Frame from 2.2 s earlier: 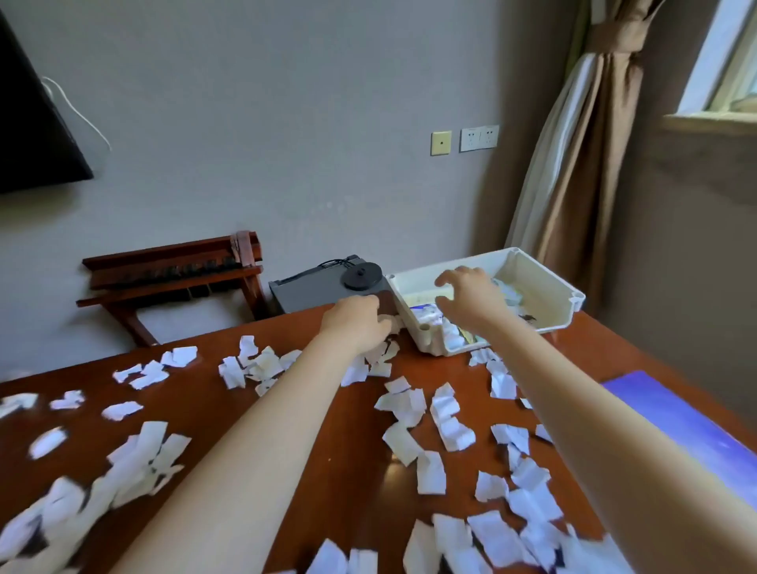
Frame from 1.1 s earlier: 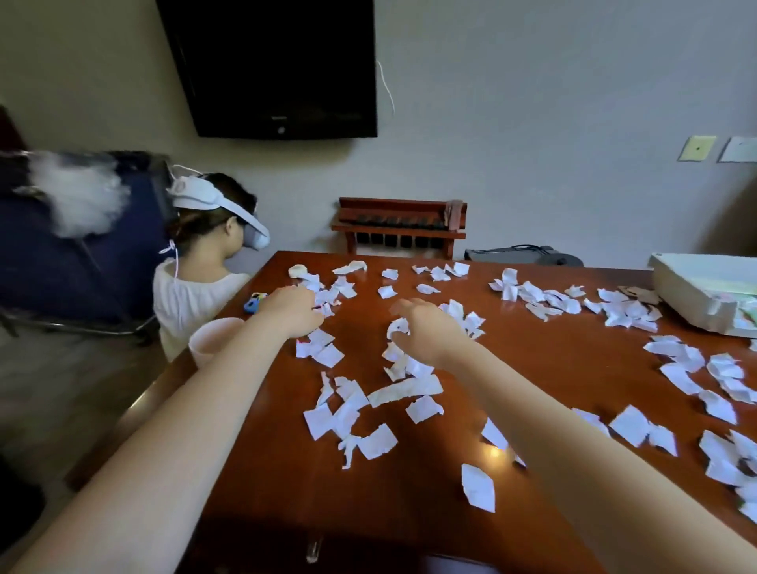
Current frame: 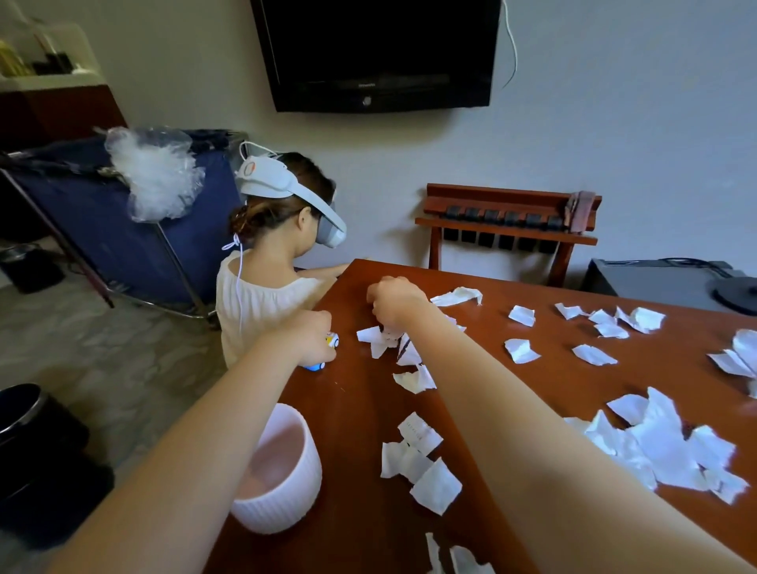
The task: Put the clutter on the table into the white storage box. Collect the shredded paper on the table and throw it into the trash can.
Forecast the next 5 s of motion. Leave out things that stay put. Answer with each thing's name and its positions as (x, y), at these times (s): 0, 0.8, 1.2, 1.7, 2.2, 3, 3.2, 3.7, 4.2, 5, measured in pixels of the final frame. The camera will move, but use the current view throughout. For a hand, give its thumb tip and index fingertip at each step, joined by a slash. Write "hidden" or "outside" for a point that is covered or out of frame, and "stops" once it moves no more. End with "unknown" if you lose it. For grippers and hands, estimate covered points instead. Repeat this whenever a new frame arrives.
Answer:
small blue toy car: (322, 353) (660, 372) outside outside outside outside outside stops
small round white object: (374, 295) outside outside outside outside hidden hidden hidden outside outside
loose torn white paper scraps: (645, 438) (645, 438) (645, 438) (645, 438) (645, 438) (645, 438) (645, 438) (645, 438) outside outside
left hand: (332, 349)/(322, 334) (687, 398)/(642, 364) outside outside outside outside outside outside outside outside
right hand: (382, 303)/(370, 293) outside outside outside outside outside outside unknown

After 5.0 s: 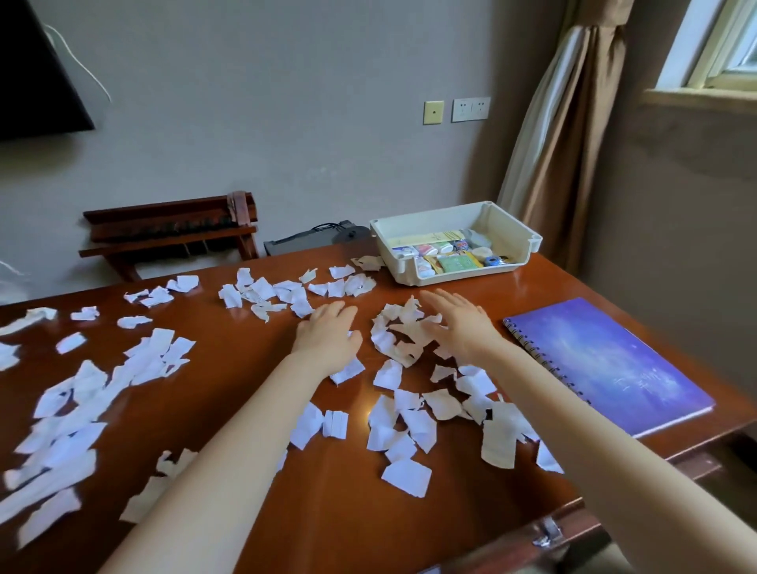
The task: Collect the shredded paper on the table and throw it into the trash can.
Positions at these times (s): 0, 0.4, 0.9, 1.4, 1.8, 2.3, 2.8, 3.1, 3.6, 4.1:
loose torn white paper scraps: (396, 379) (415, 368) (362, 338) (362, 364) (332, 348) (305, 367) (262, 376) (188, 406) (213, 384) (223, 370)
left hand: (357, 328)/(354, 303) (408, 364)/(407, 337) (348, 354)/(346, 323) (407, 438)/(401, 389) (330, 417)/(325, 382) (284, 448)/(267, 406) (215, 420)/(218, 385) (8, 515)/(12, 473) (60, 471)/(70, 431) outside
right hand: (422, 319)/(421, 290) (443, 370)/(448, 339) (404, 333)/(401, 309) (434, 410)/(440, 367) (368, 391)/(370, 373) (347, 457)/(357, 400) (264, 415)/(277, 379) outside/(77, 518) (108, 479)/(119, 441) (45, 413)/(58, 374)

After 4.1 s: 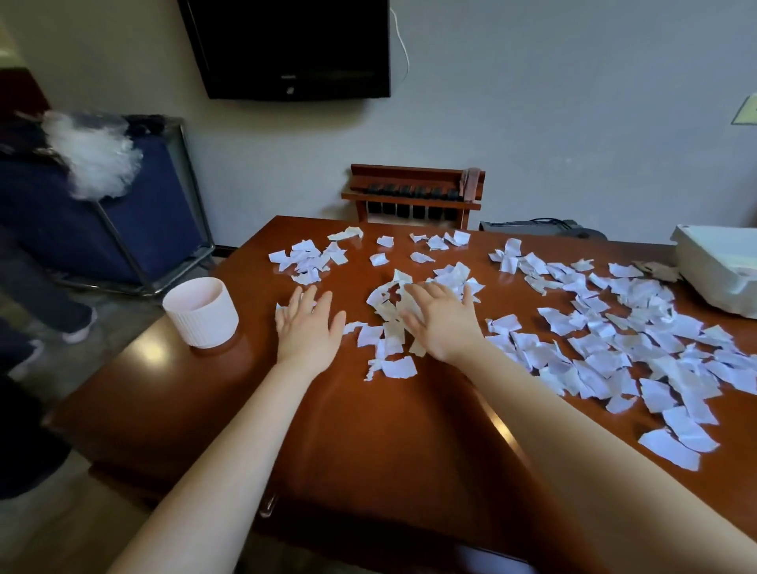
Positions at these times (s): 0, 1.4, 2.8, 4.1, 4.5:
loose torn white paper scraps: (497, 325) (457, 343) (472, 337) (513, 372) (511, 376)
left hand: (340, 309)/(327, 287) (324, 251)/(310, 238) (423, 249)/(420, 264) (552, 265)/(553, 255) (552, 282)/(558, 274)
right hand: (402, 306)/(405, 281) (368, 248)/(371, 228) (454, 231)/(451, 231) (611, 260)/(625, 249) (588, 283)/(580, 274)

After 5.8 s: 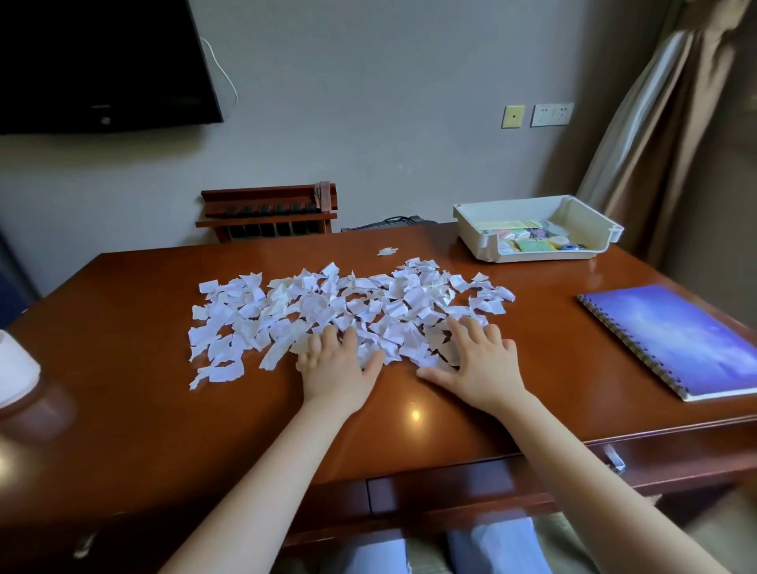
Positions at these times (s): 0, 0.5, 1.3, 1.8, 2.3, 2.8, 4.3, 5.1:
loose torn white paper scraps: (349, 310) (320, 308) stops
handful of white paper scraps: (335, 335) (356, 333) (402, 296) (690, 399) outside outside outside outside
handful of white paper scraps: (453, 341) (453, 338) (526, 341) outside outside outside outside outside
left hand: (379, 345)/(351, 327) (374, 334)/(364, 330) (410, 287)/(406, 284) (702, 385)/(694, 413) outside outside outside outside
right hand: (418, 365)/(448, 318) (450, 328)/(458, 334) (526, 316)/(528, 330) outside outside outside outside outside

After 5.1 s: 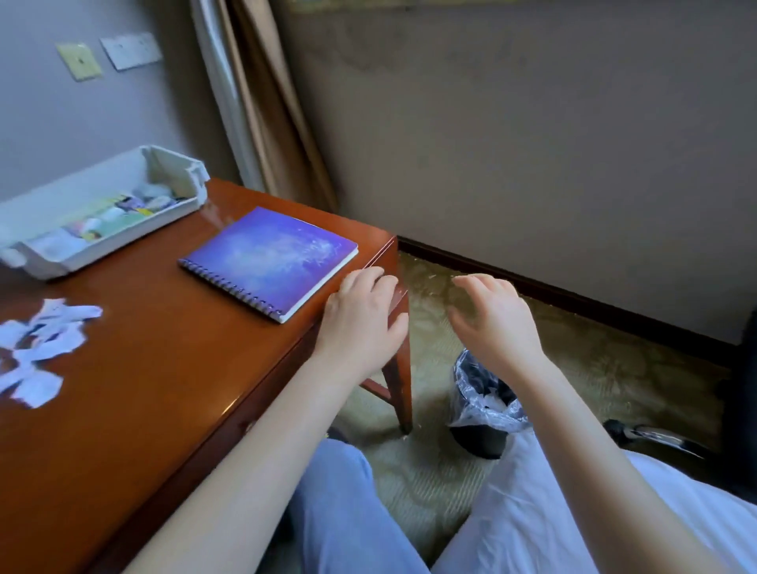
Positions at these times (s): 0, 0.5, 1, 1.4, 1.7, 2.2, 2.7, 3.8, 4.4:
handful of white paper scraps: hidden hidden outside outside outside outside (131, 294) (473, 293) (483, 298)
handful of white paper scraps: hidden (40, 339) (40, 339) (30, 361) (32, 372) (22, 322) (266, 270) (517, 326) (505, 380)
left hand: (405, 304)/(396, 273) (119, 376)/(98, 333) outside outside outside outside (130, 281)/(148, 299) (462, 306)/(458, 309) (473, 312)/(469, 315)
right hand: (449, 304)/(454, 278) (220, 319)/(219, 293) outside/(8, 322) outside/(31, 362) (0, 374)/(44, 366) (5, 314)/(18, 331) (264, 257)/(260, 279) (523, 324)/(527, 335) (505, 347)/(512, 339)

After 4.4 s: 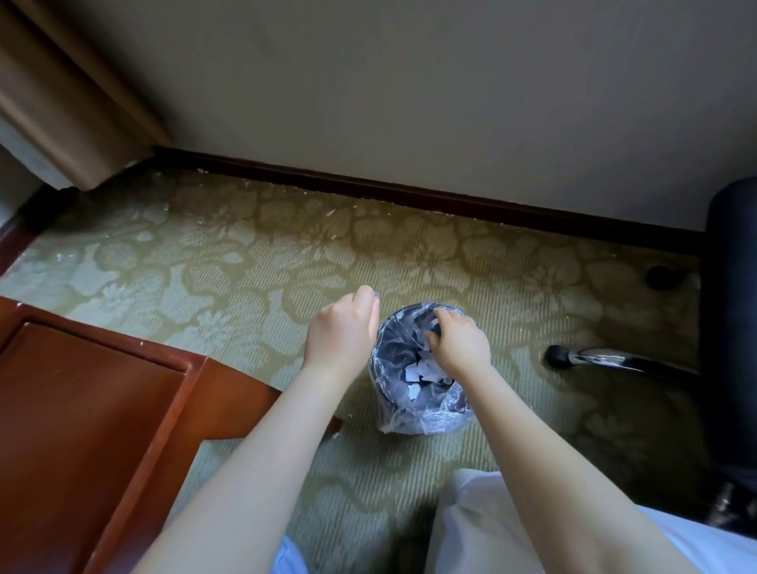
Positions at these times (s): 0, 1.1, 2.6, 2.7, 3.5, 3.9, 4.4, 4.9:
handful of white paper scraps: (376, 293) (430, 374) hidden hidden hidden hidden hidden hidden
left hand: (369, 309)/(361, 322) (426, 323)/(413, 302) unknown
right hand: (428, 328)/(436, 310) (466, 317)/(475, 281) unknown

